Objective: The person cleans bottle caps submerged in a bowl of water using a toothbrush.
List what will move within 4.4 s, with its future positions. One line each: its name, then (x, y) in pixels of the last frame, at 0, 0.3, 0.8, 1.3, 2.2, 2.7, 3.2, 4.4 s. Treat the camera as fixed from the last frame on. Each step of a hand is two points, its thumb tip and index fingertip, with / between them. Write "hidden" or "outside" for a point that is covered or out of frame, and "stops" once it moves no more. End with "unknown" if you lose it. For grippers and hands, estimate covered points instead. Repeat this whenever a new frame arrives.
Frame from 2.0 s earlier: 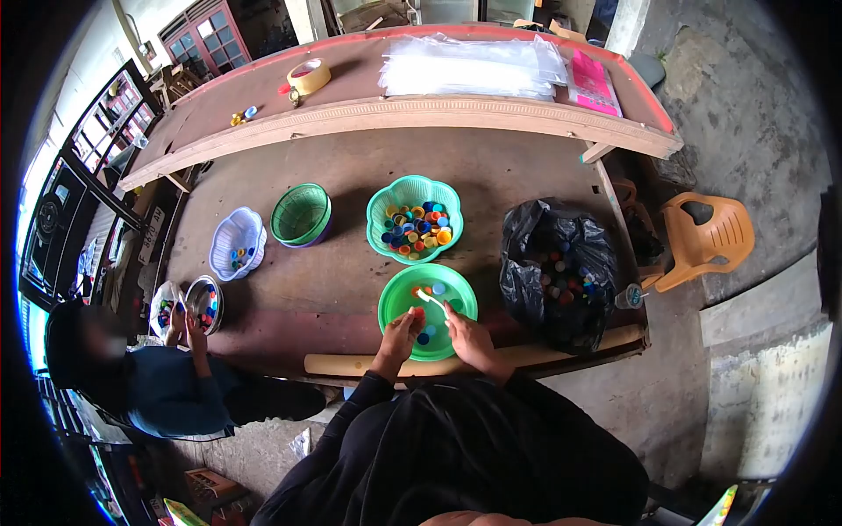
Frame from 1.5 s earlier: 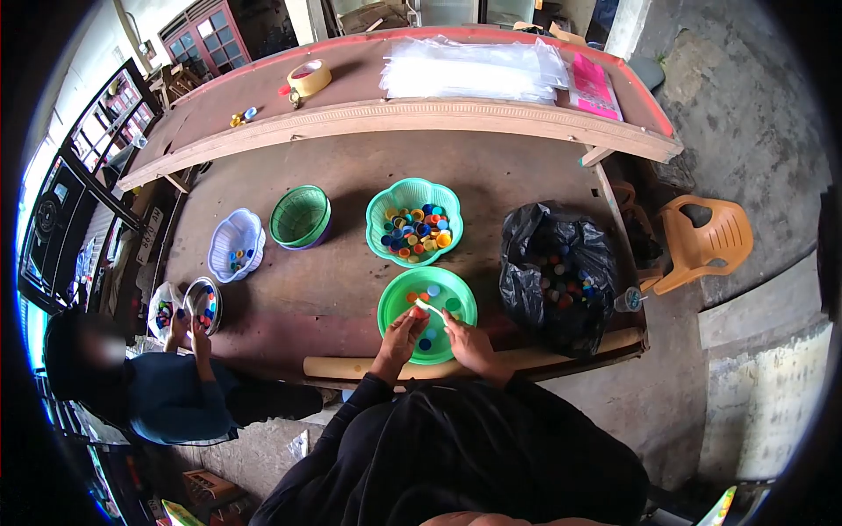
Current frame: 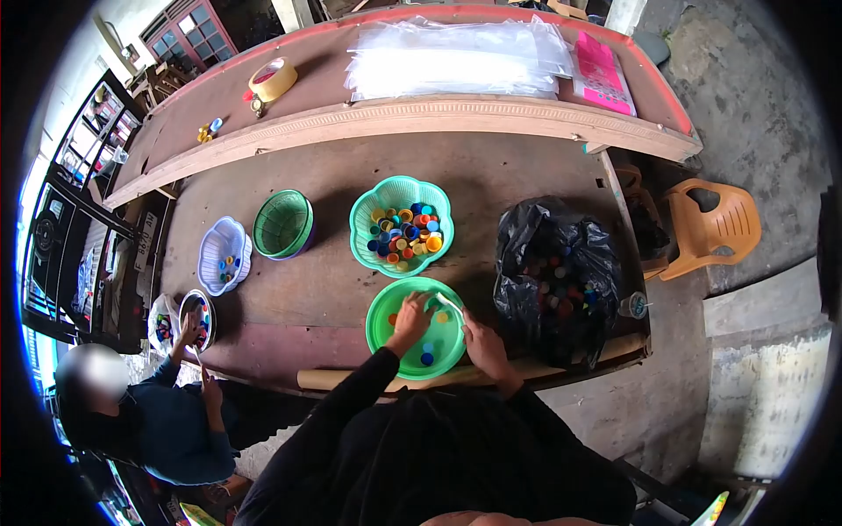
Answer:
white and green toothbrush: (453, 306) (448, 309) (434, 326) (430, 329) (417, 329) (421, 330) (419, 328) (442, 314)
dark green bottle cap: (438, 312) (435, 312) (403, 331) (408, 331) (404, 329) (406, 331) (403, 330) (389, 268)
left hand: (435, 308)/(431, 294) (444, 319)/(433, 310) (416, 335)/(406, 325) (399, 329)/(408, 325) (394, 330)/(398, 324) (395, 333)/(399, 328) (392, 332)/(397, 327) (390, 273)/(388, 264)
right hand: (464, 330)/(465, 310) (459, 334)/(458, 314) (444, 351)/(441, 329) (437, 347)/(435, 327) (433, 354)/(428, 332) (435, 352)/(433, 330) (436, 351)/(432, 328) (453, 336)/(451, 318)

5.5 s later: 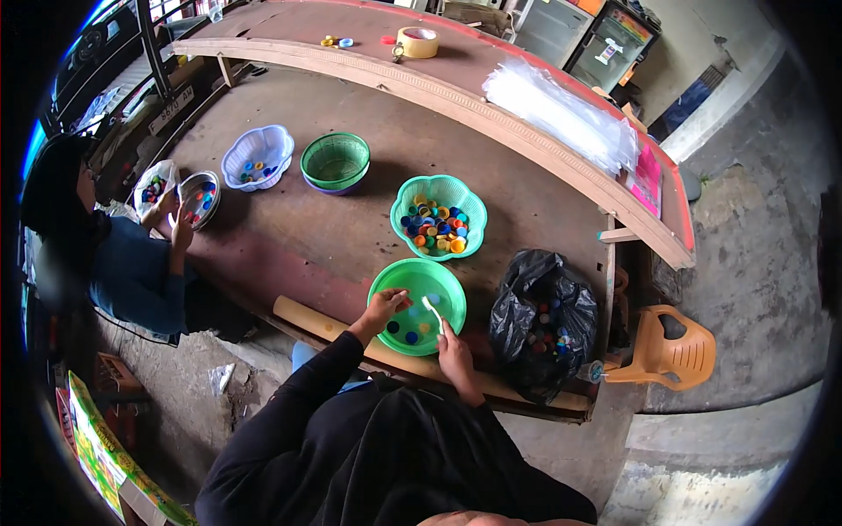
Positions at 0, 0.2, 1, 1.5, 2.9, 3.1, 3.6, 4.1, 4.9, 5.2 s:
white and green toothbrush: (435, 313) (427, 320) (424, 302) (430, 307) (444, 308) (429, 314) (459, 314) (448, 327) (439, 293) (435, 285)
red-orange bottle cap: (404, 302) (406, 306) (406, 294) (407, 300) (411, 294) (407, 305) (423, 244) hidden hidden hidden
light blue bottle cap: (434, 299) (434, 299) (434, 299) (434, 299) (434, 299) (434, 299) (434, 299) (426, 295) (413, 290) (403, 283)
left hand: (405, 292)/(408, 293) (403, 298)/(410, 299) (402, 287)/(410, 291) (414, 305)/(411, 296) (407, 296)/(411, 295) (413, 313)/(415, 305) (423, 256)/(424, 248) (424, 300)/(430, 292) (422, 295)/(428, 302) (412, 294)/(419, 300)
right hand: (439, 337)/(443, 320) (427, 338)/(432, 320) (430, 324)/(434, 306) (440, 330)/(441, 311) (449, 333)/(453, 321) (437, 336)/(438, 323) (461, 339)/(466, 329) (448, 349)/(455, 341) (421, 306)/(430, 307) (417, 300)/(418, 302)

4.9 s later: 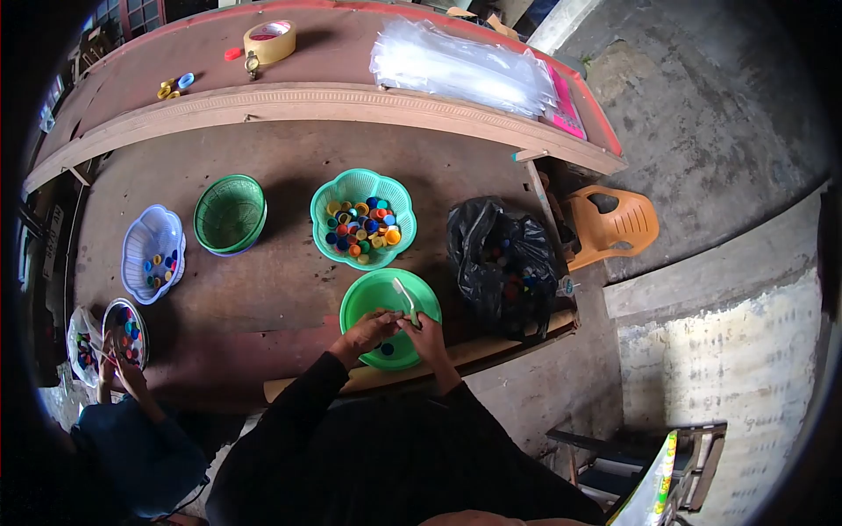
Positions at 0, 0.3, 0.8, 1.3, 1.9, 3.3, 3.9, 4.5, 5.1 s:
white and green toothbrush: (408, 300) (402, 296) (405, 314) (404, 312) (391, 313) (388, 321) (400, 321) (398, 314) (407, 310)
light blue bottle cap: (396, 323) (388, 324) (371, 314) (373, 314) (373, 310) (372, 315) stops
left hand: (396, 313)/(403, 314) (388, 318)/(395, 318) (379, 321)/(374, 310) (380, 321)/(372, 307) (365, 309)/(375, 309) (369, 312)/(378, 313) stops
right hand: (399, 322)/(406, 316) (395, 320)/(395, 320) (408, 331)/(411, 315) (415, 337)/(415, 316) (408, 340)/(404, 318) (405, 348)/(401, 326) (411, 344)/(409, 321) (410, 338)/(409, 317) (419, 335)/(417, 313)

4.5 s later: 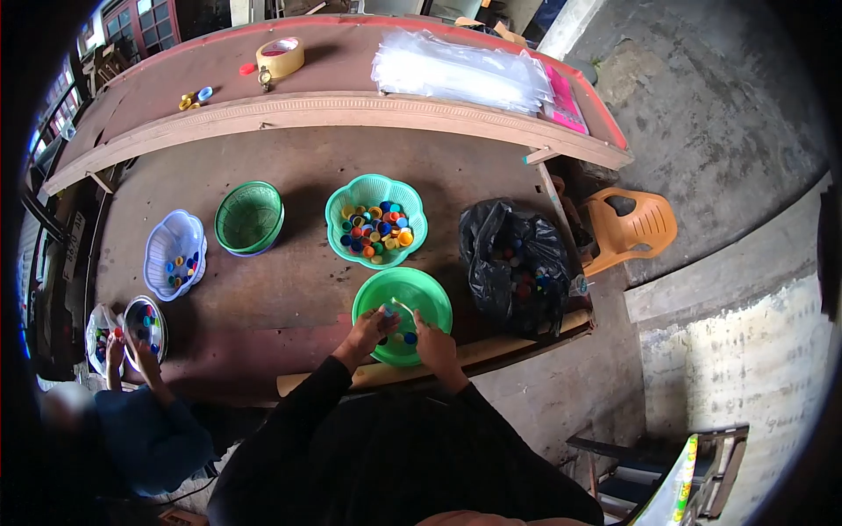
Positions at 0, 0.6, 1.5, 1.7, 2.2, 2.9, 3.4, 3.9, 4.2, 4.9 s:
white and green toothbrush: (408, 310) (418, 308) (410, 310) (411, 317) (415, 314) (413, 316) (404, 313) (402, 319) (438, 318) (436, 341)
left hand: (381, 307)/(390, 310) (384, 309)/(393, 314) (378, 305)/(387, 308) (379, 308)/(389, 310) (380, 304)/(389, 308) (383, 306)/(390, 308) (392, 315)/(385, 306) (389, 323)/(381, 309) (391, 314)/(387, 299) (406, 332)/(412, 315)
right hand: (420, 334)/(419, 313) (429, 332)/(428, 311) (423, 332)/(422, 313) (421, 337)/(420, 318) (424, 332)/(421, 314) (424, 333)/(422, 313) (423, 341)/(416, 318) (420, 345)/(413, 324) (452, 350)/(451, 326) (452, 364)/(449, 345)

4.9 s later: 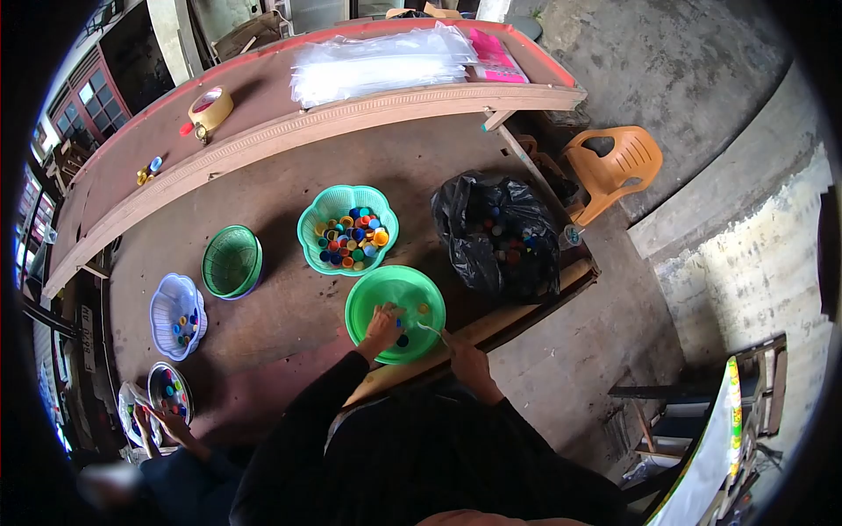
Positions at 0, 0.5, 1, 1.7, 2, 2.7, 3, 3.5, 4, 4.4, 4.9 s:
white and green toothbrush: (432, 330) (409, 320) (401, 313) (402, 313) (403, 307) (398, 315) (404, 310) (397, 317) (395, 317) (391, 312) (396, 307)
dark blue bottle cap: (399, 322) (388, 315) (382, 313) (377, 315) (375, 317) (382, 317) (376, 312) (384, 315) (381, 315) stops
left hand: (403, 328)/(404, 311) (385, 310)/(394, 306) (376, 309)/(384, 305) (372, 308)/(377, 308) (368, 311)/(374, 309) (375, 317)/(380, 313) (364, 309)/(372, 309) stops
right hand: (454, 349)/(446, 331) (427, 345)/(421, 325) (420, 339)/(415, 315) (418, 338)/(414, 316) (420, 329)/(414, 309) (417, 334)/(408, 315) (419, 327)/(410, 308) (417, 338)/(411, 318) (418, 337)/(408, 317) (414, 334)/(405, 315) (414, 331)/(410, 311)

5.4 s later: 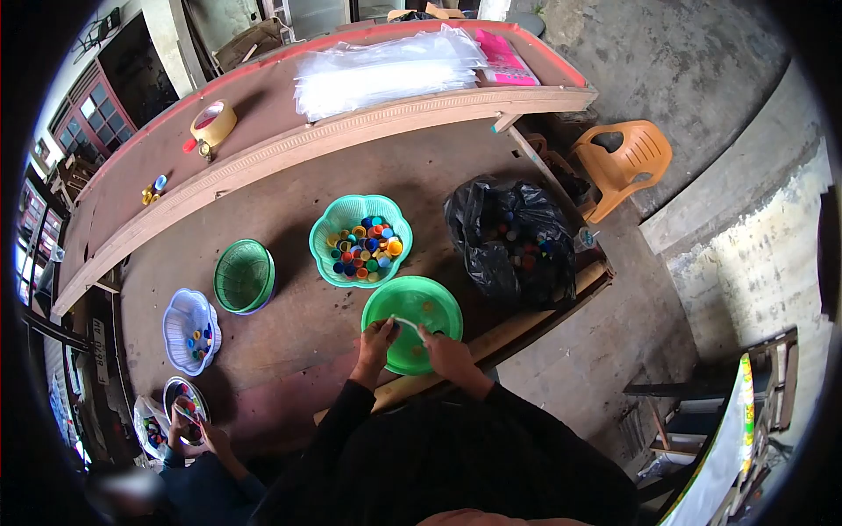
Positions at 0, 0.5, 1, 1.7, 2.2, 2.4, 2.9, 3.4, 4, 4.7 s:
white and green toothbrush: (410, 325) (426, 314) (450, 315) (420, 327) (415, 323) (413, 325) (410, 330) (411, 333) (422, 329) (418, 328)
dark blue bottle cap: (393, 323) (381, 304) hidden hidden hidden hidden hidden hidden hidden hidden
yellow bottle cap: (428, 306) (428, 306) (424, 307) (402, 325) (398, 324) (398, 324) (392, 326) stops
left hand: (389, 319)/(393, 318) (386, 308)/(383, 299) (424, 315)/(424, 304) (403, 323)/(408, 322) (396, 324)/(401, 318) (398, 325)/(405, 322) (386, 323)/(394, 319) stops
right hand: (431, 347)/(423, 327) (441, 337)/(436, 318) (467, 339)/(466, 323) (440, 352)/(435, 334) (433, 347)/(429, 331) (431, 349)/(427, 331) (428, 352)/(422, 335) (428, 349)/(422, 337) (434, 347)/(431, 331) (433, 348)/(430, 333)

